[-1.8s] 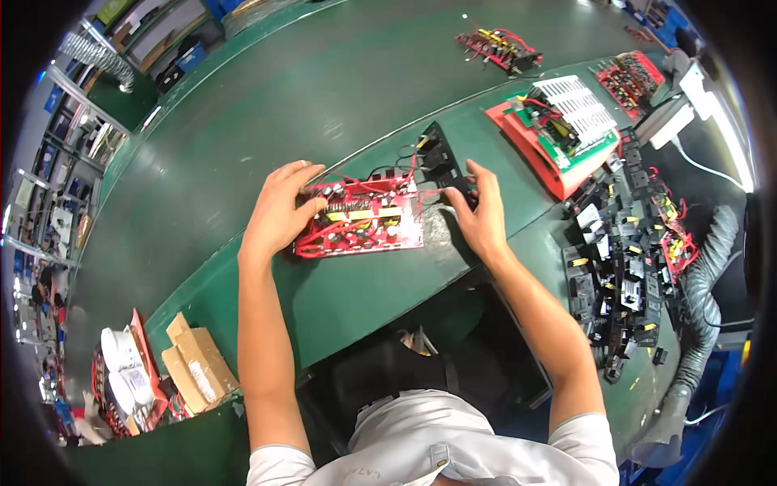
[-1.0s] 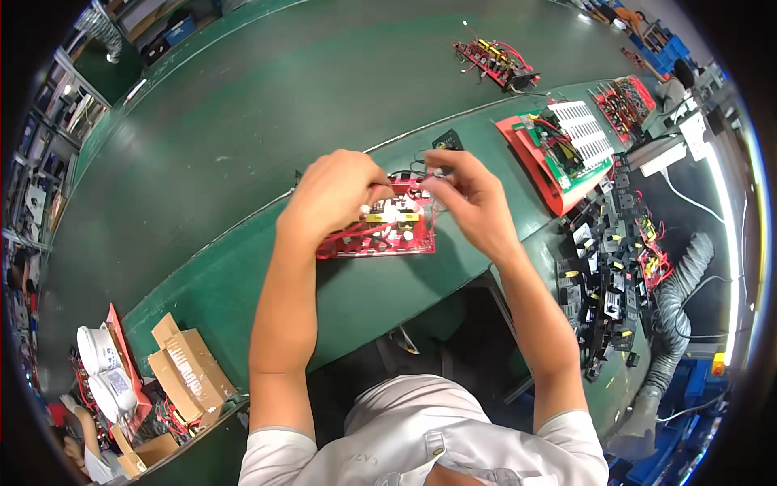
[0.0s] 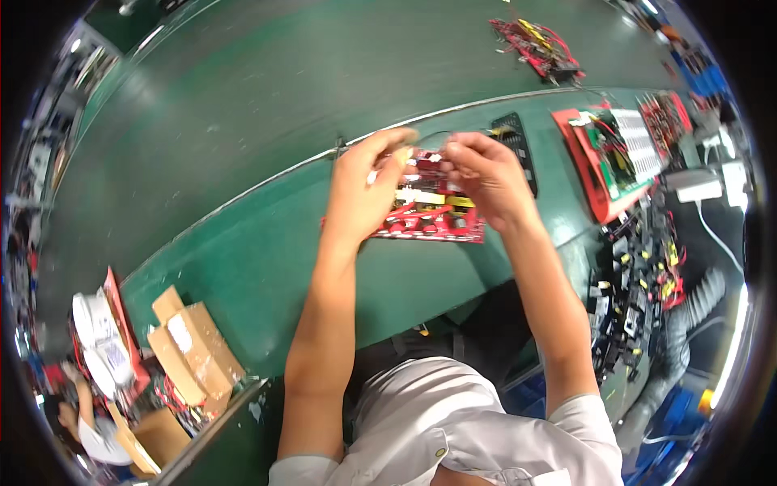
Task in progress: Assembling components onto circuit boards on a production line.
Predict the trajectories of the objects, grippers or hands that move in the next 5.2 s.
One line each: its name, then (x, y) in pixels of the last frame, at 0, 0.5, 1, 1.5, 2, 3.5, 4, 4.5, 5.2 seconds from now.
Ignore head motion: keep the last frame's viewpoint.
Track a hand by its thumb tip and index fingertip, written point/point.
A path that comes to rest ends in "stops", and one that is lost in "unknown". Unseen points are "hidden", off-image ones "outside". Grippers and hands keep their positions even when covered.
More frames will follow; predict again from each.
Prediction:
red circuit board with wires: (413, 204) (413, 204) (413, 204) (413, 204) (433, 192) (432, 194) (441, 198) stops
left hand: (410, 152)/(415, 134) (424, 172)/(425, 146) (427, 174)/(430, 145) (429, 171)/(434, 154) (445, 207)/(442, 188) (445, 220)/(443, 173) (447, 209)/(490, 138) (402, 204)/(406, 144) (418, 224)/(412, 181)
right hand: (454, 144)/(450, 140) (448, 154)/(443, 150) (454, 161)/(444, 163) (456, 162)/(456, 165) (465, 181)/(469, 176) (461, 177)/(462, 171) (444, 190)/(445, 183) (443, 184)/(440, 187) (447, 201)/(443, 205)

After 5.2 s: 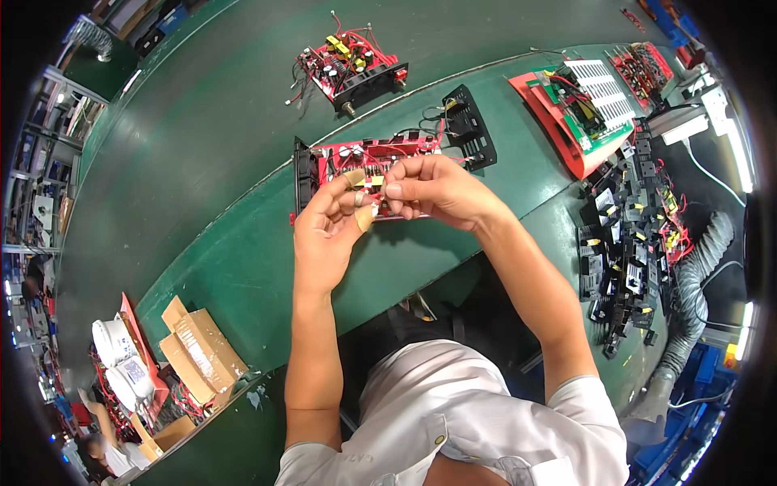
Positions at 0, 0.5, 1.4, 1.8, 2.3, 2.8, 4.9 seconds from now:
red circuit board with wires: (369, 174) (386, 178) (376, 169) (375, 168) (377, 168) (379, 167) (382, 79)
red circuit board with wires: (350, 70) (350, 70) (350, 70) (350, 70) (350, 70) (350, 70) (187, 162)
left hand: (368, 209)/(357, 171) (406, 192)/(390, 162) (407, 199)/(393, 170) (407, 199)/(393, 169) (408, 198)/(393, 170) (410, 196)/(400, 172) (193, 155)/(180, 170)
right hand: (388, 183)/(388, 188) (417, 148)/(422, 150) (422, 169)/(423, 160) (422, 167)/(422, 160) (421, 168)/(421, 160) (418, 166)/(419, 160) (485, 328)/(477, 307)

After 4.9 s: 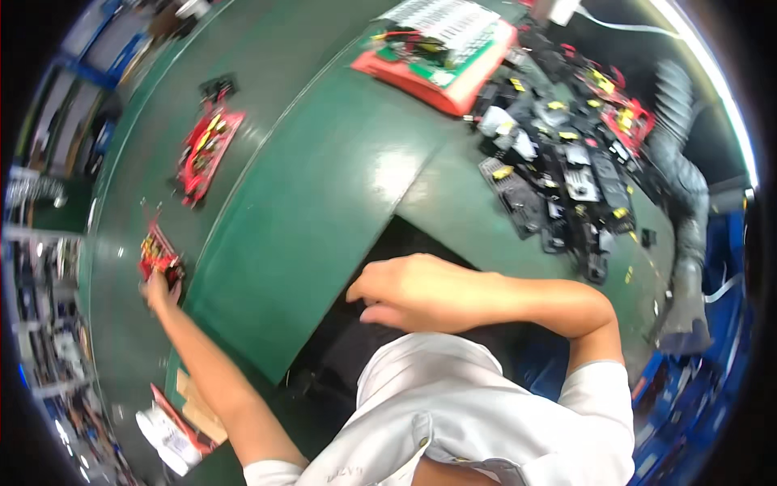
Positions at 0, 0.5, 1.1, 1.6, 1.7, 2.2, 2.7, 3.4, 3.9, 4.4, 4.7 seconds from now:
red circuit board with wires: (160, 256) (128, 243) (296, 201) (270, 209) (270, 209) (270, 209) (304, 202) (295, 213) stops
black plastic socket panel: hidden (554, 144) (560, 133) (391, 172) (364, 176) (438, 151) (435, 148) (383, 204) (347, 123) (347, 122) (360, 123)
left hand: (160, 249)/(158, 265) (124, 274)/(110, 263) (242, 231)/(243, 201) (350, 203)/(352, 164) (336, 206)/(339, 172) (341, 200)/(336, 174) (302, 167)/(307, 151) (355, 203)/(361, 148) (293, 134)/(289, 127) (317, 133)/(312, 124) (338, 127)/(337, 130)
right hand: (377, 314)/(366, 295) (541, 164)/(557, 130) (562, 145)/(567, 120) (406, 207)/(378, 179) (407, 189)/(411, 124) (437, 156)/(418, 131) (437, 150)/(424, 124) (401, 212)/(380, 186) (347, 126)/(346, 114) (352, 123)/(343, 111) (364, 122)/(356, 115)

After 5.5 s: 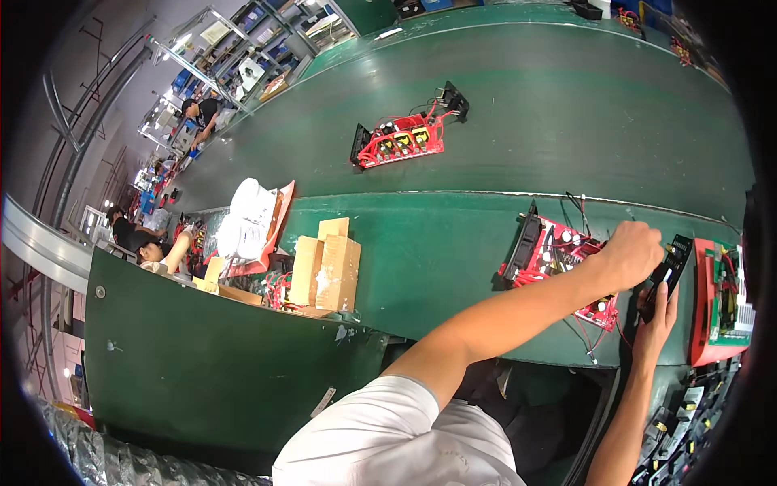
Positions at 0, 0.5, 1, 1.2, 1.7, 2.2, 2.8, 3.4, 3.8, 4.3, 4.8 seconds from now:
black plastic socket panel: (665, 277) (670, 287) (656, 266) (656, 264) (652, 261) (654, 261) (652, 259) (652, 261) (659, 276) (656, 264) (655, 264)
left hand: (653, 259)/(645, 261) (658, 250)/(658, 233) (644, 206)/(648, 197) (643, 200)/(644, 197) (639, 209)/(638, 214) (639, 204)/(640, 207) (637, 236)/(636, 232) (635, 231)/(632, 226) (643, 227)/(637, 213) (584, 179)/(583, 178) (601, 183)/(601, 174)
right hand: (663, 285)/(663, 270) (666, 290)/(670, 275) (650, 277)/(658, 251) (649, 275)/(657, 249) (646, 274)/(655, 247) (648, 273)/(656, 247) (647, 274)/(653, 246) (643, 274)/(656, 248) (654, 280)/(656, 259) (651, 273)/(655, 250) (650, 272)/(655, 249)

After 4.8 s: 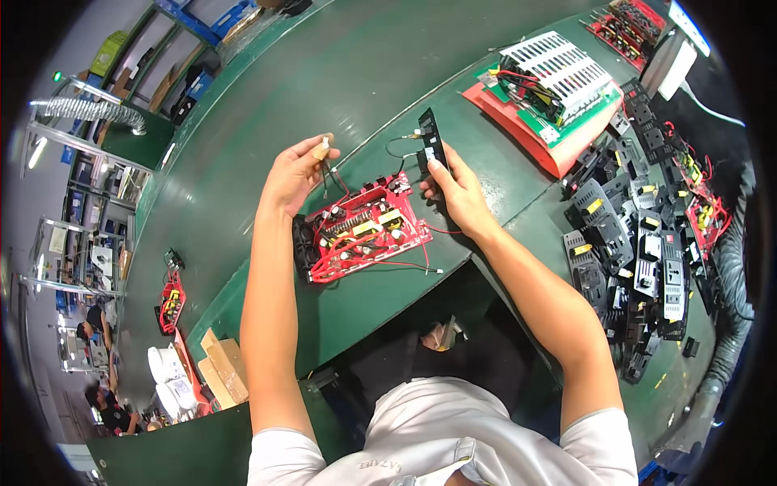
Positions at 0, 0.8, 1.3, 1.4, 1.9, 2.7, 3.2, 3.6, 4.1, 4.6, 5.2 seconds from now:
black plastic socket panel: (433, 149) (421, 155) (422, 159) (422, 155) (419, 156) (416, 158) (418, 159) (413, 164) (415, 151) (394, 141) (394, 141)
left hand: (326, 148)/(330, 138) (397, 185)/(399, 177) (400, 189)/(402, 179) (392, 193)/(395, 177) (365, 171)/(367, 158) (383, 154)/(386, 143) (381, 150)/(387, 141) (383, 154)/(386, 148) (360, 172)/(361, 143) (316, 177)/(331, 169) (426, 206)/(432, 201)
right hand: (429, 161)/(426, 139) (417, 169)/(414, 146) (416, 174)/(417, 146) (416, 174)/(415, 145) (417, 172)/(415, 146) (410, 180)/(413, 138) (410, 181)/(415, 137) (409, 187)/(411, 142) (414, 172)/(417, 133) (440, 239)/(452, 218) (461, 226)/(459, 207)

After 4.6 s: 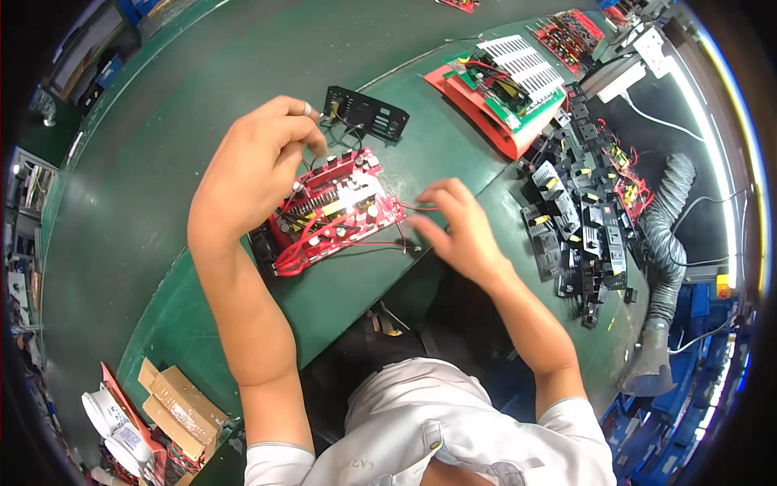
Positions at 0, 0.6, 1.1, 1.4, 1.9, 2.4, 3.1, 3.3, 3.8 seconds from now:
black plastic socket panel: (365, 114) (365, 114) (365, 114) (365, 114) (365, 114) (365, 114) (391, 126) (395, 126) (397, 127)
left hand: (300, 144)/(316, 137) (400, 185)/(401, 180) (438, 200)/(446, 171) (436, 191)/(438, 185) (444, 193)/(443, 183) (386, 158)/(379, 151) (378, 165)/(375, 152) (379, 171)/(378, 158) (376, 182)/(374, 171)
right hand: (415, 218)/(426, 196) (436, 204)/(431, 185) (454, 195)/(452, 190) (463, 186)/(457, 182) (455, 183)/(452, 192) (415, 125)/(420, 120) (394, 166)/(391, 149) (393, 171)/(397, 156) (397, 163)/(395, 143)

